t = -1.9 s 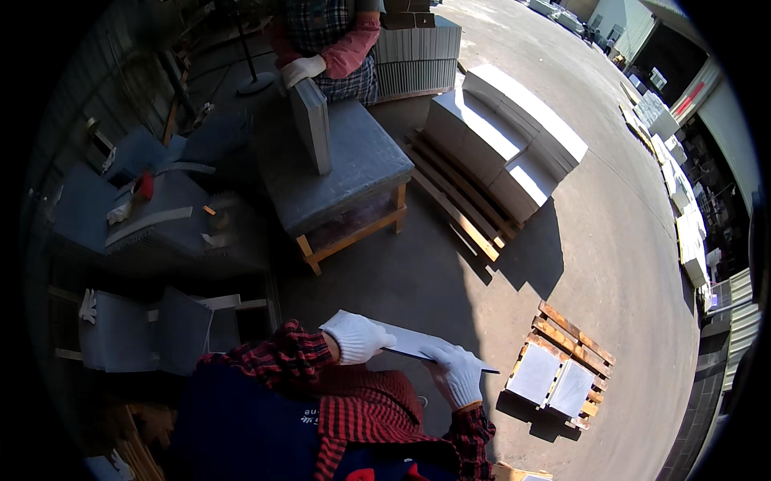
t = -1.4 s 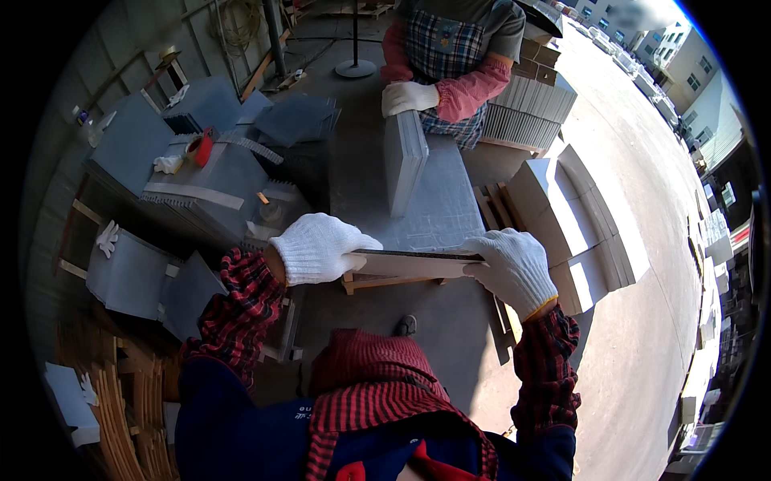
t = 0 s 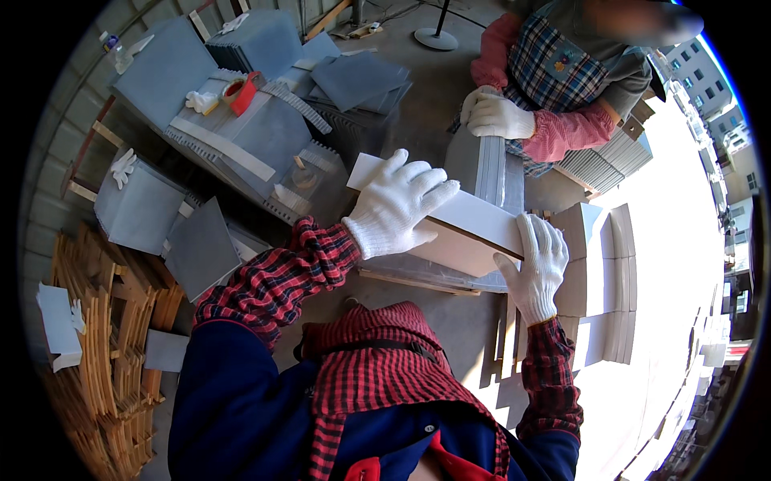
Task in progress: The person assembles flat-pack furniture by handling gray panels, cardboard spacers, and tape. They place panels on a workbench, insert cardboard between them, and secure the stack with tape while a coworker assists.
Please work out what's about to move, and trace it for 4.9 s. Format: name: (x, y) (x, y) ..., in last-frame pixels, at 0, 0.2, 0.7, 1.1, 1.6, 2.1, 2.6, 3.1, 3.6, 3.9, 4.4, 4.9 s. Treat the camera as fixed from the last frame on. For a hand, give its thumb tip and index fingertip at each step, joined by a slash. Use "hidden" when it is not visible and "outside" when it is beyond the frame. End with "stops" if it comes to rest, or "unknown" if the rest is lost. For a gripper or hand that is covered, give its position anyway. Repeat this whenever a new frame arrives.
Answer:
white cardboard box: (455, 234) (446, 244) (443, 271) (446, 270) (450, 288) (447, 253) (452, 266) (453, 245) (429, 242) (445, 264) (475, 334) (613, 395)
left hand: (430, 229)/(455, 187) (415, 249)/(426, 200) (385, 245)/(389, 236) (384, 218)/(384, 220) (391, 320)/(413, 235) (413, 274)/(437, 221) (417, 261)/(409, 245) (399, 258)/(385, 223) (394, 273)/(402, 238) (407, 259)/(423, 246) (494, 320)/(510, 303) (567, 386)/(581, 370)
right hand: (503, 255)/(524, 220) (519, 266)/(523, 242) (523, 277)/(517, 277) (509, 263)/(516, 268) (505, 257)/(507, 260) (497, 291)/(519, 250) (500, 276)/(506, 260) (530, 270)/(537, 252) (498, 254)/(499, 230) (467, 283)/(474, 232) (485, 358)/(513, 334) (526, 447)/(538, 428)

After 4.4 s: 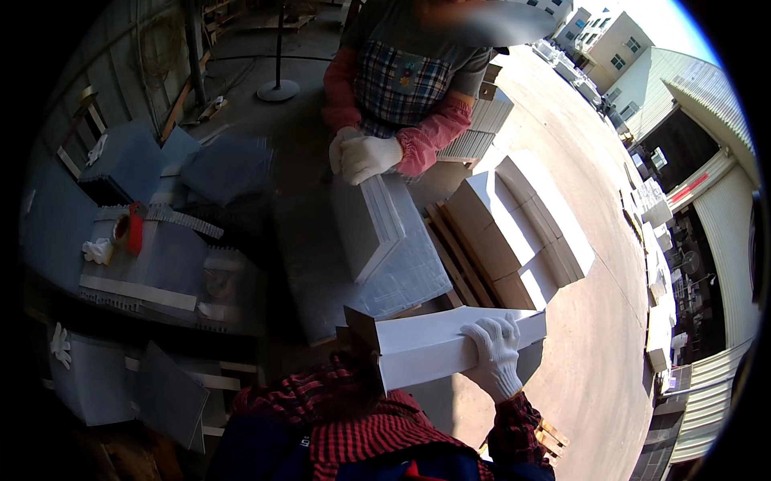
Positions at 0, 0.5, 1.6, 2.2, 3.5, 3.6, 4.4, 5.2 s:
white cardboard box: (440, 346) (581, 316) (497, 253) (434, 176) (352, 222) (358, 213) (371, 210) (366, 214)
left hand: (448, 328)/(451, 306) (538, 336)/(541, 317) (376, 146)/(387, 156) (338, 135)/(337, 138) (352, 173)/(345, 179) (357, 169)/(350, 174) (358, 188)/(363, 168) (368, 207)/(377, 182)
right hand: (459, 357)/(468, 329) (540, 396)/(539, 377) (428, 334)/(438, 326) (381, 247)/(389, 248) (368, 294)/(377, 291) (382, 282)/(391, 278) (400, 229)/(401, 226) (381, 246)/(401, 228)

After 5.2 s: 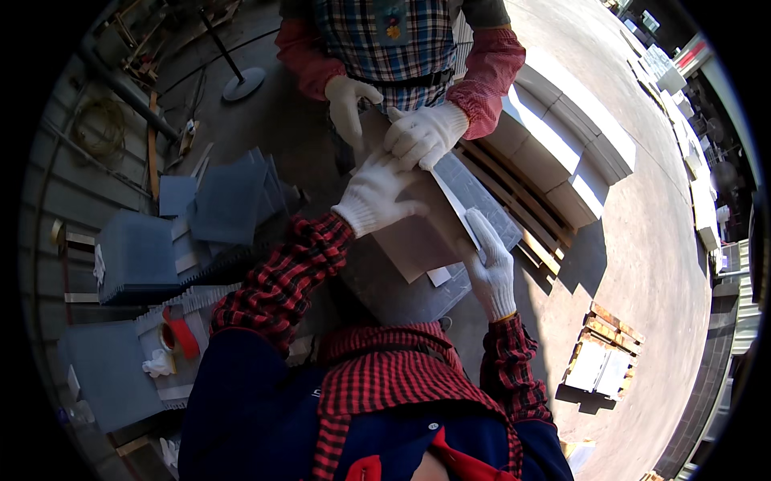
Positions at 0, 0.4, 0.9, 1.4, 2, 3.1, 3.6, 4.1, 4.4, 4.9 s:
white cardboard box: (419, 210) (407, 212) (405, 189) (408, 205) (405, 212) (400, 196) stops
red tape dispenser: (177, 334) (177, 334) (177, 334) (177, 334) (177, 334) (183, 314) (219, 361) (399, 390) (486, 350) (507, 306)
left hand: (420, 205)/(419, 170) (431, 225)/(441, 209) (459, 225)/(473, 208) (432, 320)/(433, 295) (418, 372)/(418, 354) (328, 439)/(322, 428) (290, 437)/(285, 424) (340, 392)/(376, 371) (446, 346)/(463, 328) (445, 272)/(472, 272)
right hand: (454, 249)/(467, 217) (453, 250)/(460, 226) (459, 239)/(462, 216) (462, 265)/(448, 245) (479, 279)/(470, 278) (186, 306)/(203, 291) (229, 347)/(221, 332) (426, 361)/(399, 354) (500, 330)/(489, 317) (521, 324)/(516, 285)

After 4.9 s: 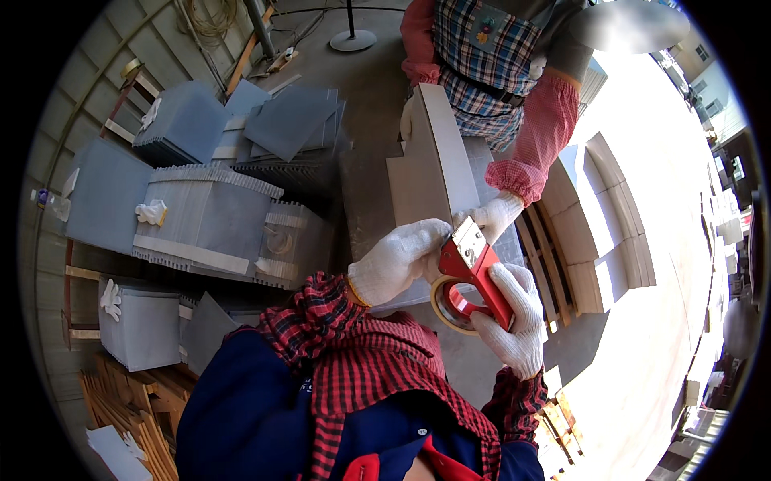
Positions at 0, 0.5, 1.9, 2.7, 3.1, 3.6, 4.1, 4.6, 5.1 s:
white cardboard box: (431, 162) (431, 162) (431, 162) (427, 179) (433, 180) (441, 179) (438, 180) (435, 176) (442, 182)
red tape dispenser: (470, 279) (457, 176) (425, 126) (458, 231) (467, 315) (460, 264) (377, 287) (382, 270) (382, 270)
left hand: (428, 221)/(454, 236) (423, 83)/(420, 93) (403, 109)/(411, 82) (418, 149)/(461, 135) (424, 196)/(476, 179) (465, 234)/(483, 218) (464, 235)/(464, 225) (468, 236)/(454, 221) (425, 247)/(448, 259)
right hand: (478, 320)/(489, 269) (476, 231)/(486, 183) (437, 161)/(448, 131) (462, 273)/(478, 230) (460, 351)/(480, 316) (446, 296)/(452, 279) (385, 289)/(386, 268) (460, 266)/(473, 255) (454, 208)/(491, 171)

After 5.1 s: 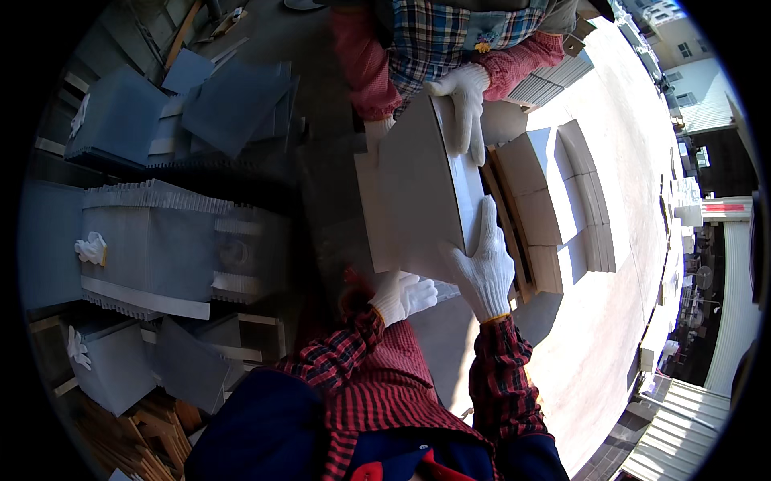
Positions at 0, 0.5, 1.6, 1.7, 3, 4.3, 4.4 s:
white cardboard box: (424, 192) (455, 203) (450, 187) (451, 187) (483, 198) (483, 177) (484, 175)
left hand: (401, 260)/(425, 270) (397, 251)/(411, 244) (515, 274)/(493, 248) (515, 271)/(491, 244) (502, 157)/(491, 143) (486, 228)/(532, 220) (483, 229)/(529, 218)
right hand: (448, 245)/(491, 202) (515, 233)/(523, 207) (453, 279)/(452, 272) (455, 279)/(453, 272) (516, 228)/(509, 197) (497, 231)/(521, 223) (498, 234)/(519, 225)

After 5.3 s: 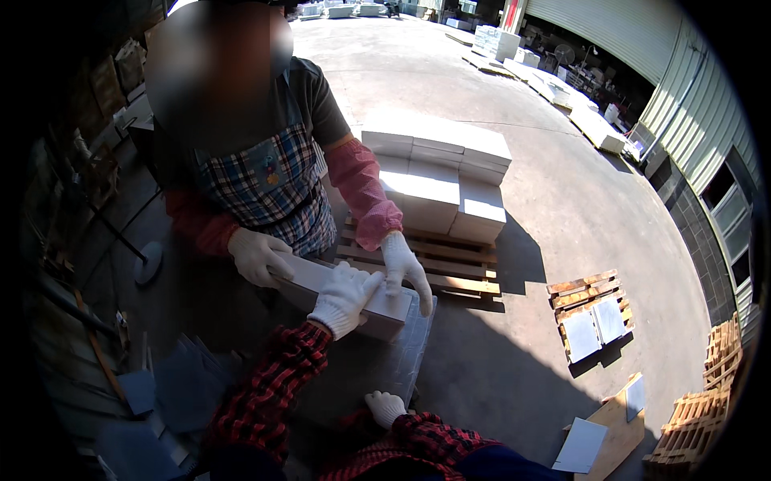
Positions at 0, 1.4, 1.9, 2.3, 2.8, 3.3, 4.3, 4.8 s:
white cardboard box: (337, 295) (327, 294) (327, 294) (327, 294) (327, 294) (327, 294) (360, 301) (323, 294)
red tape dispenser: (359, 418) (418, 371) (364, 342) (307, 294) (305, 292) (307, 297) (458, 337) (453, 335)
left hand: (363, 312)/(379, 276) (385, 340)/(405, 356) (262, 262)/(263, 269) (260, 251)/(265, 251) (273, 268)/(275, 270) (285, 303)/(282, 278) (329, 306)/(344, 267) (379, 327)/(378, 275)
right hand: (372, 406)/(371, 399) (448, 376)/(447, 343) (415, 344)/(393, 308) (340, 292)/(331, 264) (342, 298)/(330, 267) (345, 301)/(332, 271) (481, 342)/(472, 312) (472, 343)/(458, 322)

